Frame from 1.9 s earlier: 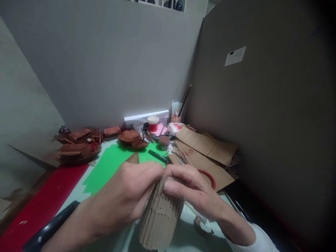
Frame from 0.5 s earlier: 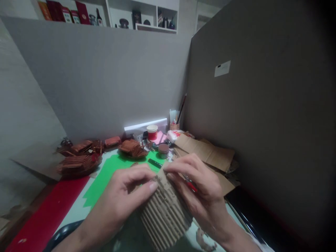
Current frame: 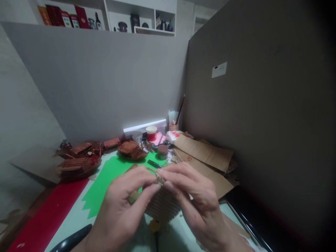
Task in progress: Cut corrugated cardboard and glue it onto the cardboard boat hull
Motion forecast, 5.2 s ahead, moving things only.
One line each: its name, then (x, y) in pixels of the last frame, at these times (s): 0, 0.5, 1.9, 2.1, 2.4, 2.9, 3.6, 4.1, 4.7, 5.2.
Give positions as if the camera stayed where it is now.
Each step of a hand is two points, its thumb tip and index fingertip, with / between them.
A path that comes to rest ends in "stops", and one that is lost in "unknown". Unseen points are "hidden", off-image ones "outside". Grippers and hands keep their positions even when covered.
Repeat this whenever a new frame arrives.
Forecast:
corrugated cardboard piece: (163, 203) (166, 189) (160, 198) (160, 199) (162, 192) (163, 202) (171, 199) (157, 203) (148, 171) (142, 166)
left hand: (157, 183)/(164, 194) (159, 187)/(162, 199) (152, 191)/(163, 189) (154, 191)/(164, 193) (155, 186)/(154, 183) (156, 188)/(158, 185) (158, 188)/(160, 176) (150, 167)/(151, 164) (130, 165)/(129, 164) (96, 141)/(110, 139)
right hand: (170, 184)/(156, 177) (171, 189)/(165, 190) (172, 194)/(164, 198) (173, 196)/(166, 199) (173, 215)/(159, 215) (177, 189)/(169, 186) (181, 173)/(182, 184) (167, 183)/(168, 173) (181, 154)/(185, 146) (167, 167)/(171, 166)

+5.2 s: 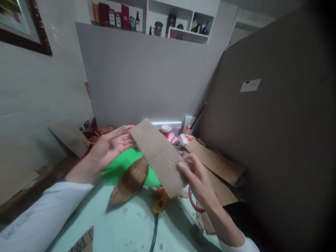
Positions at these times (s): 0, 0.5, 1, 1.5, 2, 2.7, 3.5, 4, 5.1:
corrugated cardboard piece: (159, 155) (148, 152) (150, 138) (154, 140) (160, 143) (157, 148) (159, 149) (160, 152) (164, 162)
red-handled scissors: (194, 196) (194, 196) (194, 184) (196, 178) (188, 183) (189, 183) (194, 187) (193, 185) (197, 190)
left hand: (129, 127)/(137, 128) (152, 156)/(150, 145) (154, 143)/(152, 133) (156, 143)/(154, 135) (163, 146)/(160, 141) (164, 151)/(160, 149) (167, 153)/(164, 144) (167, 154)/(162, 141) (165, 155)/(156, 141)
right hand: (179, 162)/(183, 163) (207, 157)/(197, 163) (197, 192)/(195, 189) (193, 184)/(188, 169) (175, 180)/(175, 175) (179, 181)/(186, 194) (182, 189)/(184, 193) (182, 186)/(185, 192) (183, 190)/(195, 200)

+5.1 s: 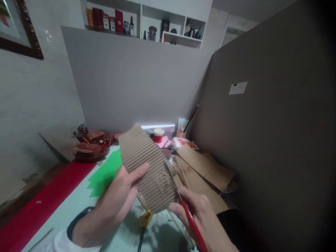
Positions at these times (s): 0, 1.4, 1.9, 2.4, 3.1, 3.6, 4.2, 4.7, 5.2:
corrugated cardboard piece: (149, 171) (152, 173) (155, 193) (162, 198) (159, 203) (157, 207) (163, 225) (147, 234) (151, 222)
red-handled scissors: (182, 202) (186, 207) (184, 208) (183, 204) (183, 200) (182, 205) (183, 208) (217, 198) (213, 184)
left hand: (148, 164)/(142, 147) (157, 172)/(154, 159) (162, 177)/(164, 167) (168, 183)/(171, 177) (166, 180)/(171, 172) (161, 174)/(164, 162) (171, 192)/(178, 179) (171, 201)/(177, 190) (143, 221)/(147, 211)
right hand: (167, 203)/(181, 212) (170, 204)/(186, 220) (165, 209)/(171, 207) (164, 203)/(169, 193) (163, 202)/(168, 194) (163, 213)/(176, 215) (163, 213)/(170, 195) (202, 182)/(200, 183) (189, 179)/(193, 168)

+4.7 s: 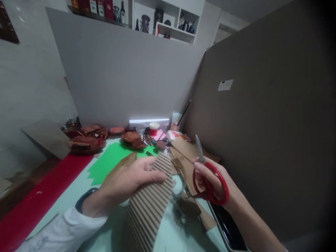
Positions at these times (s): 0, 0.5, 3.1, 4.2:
corrugated cardboard piece: (151, 202) (154, 192) (120, 128) (133, 142)
red-handled scissors: (205, 174) (202, 162) (164, 158) (161, 158)
left hand: (169, 176)/(174, 170) (148, 191)/(151, 184) (129, 136)/(130, 132) (132, 137)/(133, 133)
right hand: (194, 162)/(192, 165) (184, 159)/(187, 151) (151, 159)/(161, 162) (148, 161)/(163, 165)

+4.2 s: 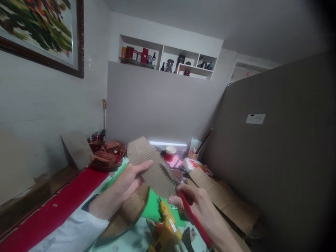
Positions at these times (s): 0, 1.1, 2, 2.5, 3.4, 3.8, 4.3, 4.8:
corrugated cardboard piece: (153, 169) (161, 180) (162, 192) (160, 195) (161, 197) (162, 218) (158, 242) (157, 243)
red-handled scissors: (182, 197) (183, 199) (183, 200) (179, 204) (182, 206) (184, 209) (181, 212) (210, 200)
left hand: (152, 162)/(154, 159) (164, 171)/(161, 172) (165, 176)/(165, 169) (162, 174)/(162, 169) (164, 174)/(166, 166) (174, 189)/(178, 177) (183, 219)/(190, 221) (182, 222)/(184, 184)
right hand: (167, 197)/(184, 207) (167, 193)/(177, 206) (167, 193)/(182, 209) (162, 200)/(169, 202) (167, 202)/(186, 214) (167, 208)/(173, 208) (166, 208)/(178, 215) (197, 184)/(194, 183)

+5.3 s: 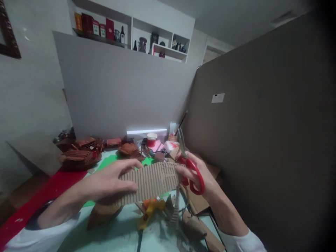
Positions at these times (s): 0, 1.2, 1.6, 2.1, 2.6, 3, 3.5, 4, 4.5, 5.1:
corrugated cardboard piece: (147, 183) (126, 151) (130, 155) (129, 153) (133, 156) (138, 163) (140, 166) (136, 164) (141, 169) (145, 176)
red-handled scissors: (189, 168) (171, 184) (164, 190) (165, 190) (164, 191) (168, 192) stops
left hand: (141, 184)/(146, 172) (139, 160)/(136, 152) (143, 162)/(143, 159) (144, 163)/(143, 161) (147, 162)/(146, 159) (147, 164)/(147, 163) (148, 167)/(147, 164) (142, 158)/(140, 157) (149, 166)/(148, 164) (154, 172)/(152, 169)
right hand: (176, 167)/(178, 161) (160, 182)/(161, 184) (154, 193)/(162, 193) (153, 191)/(164, 197) (151, 190)/(166, 195) (154, 189)/(168, 199) (152, 191)/(167, 196) (154, 188)/(168, 197) stops

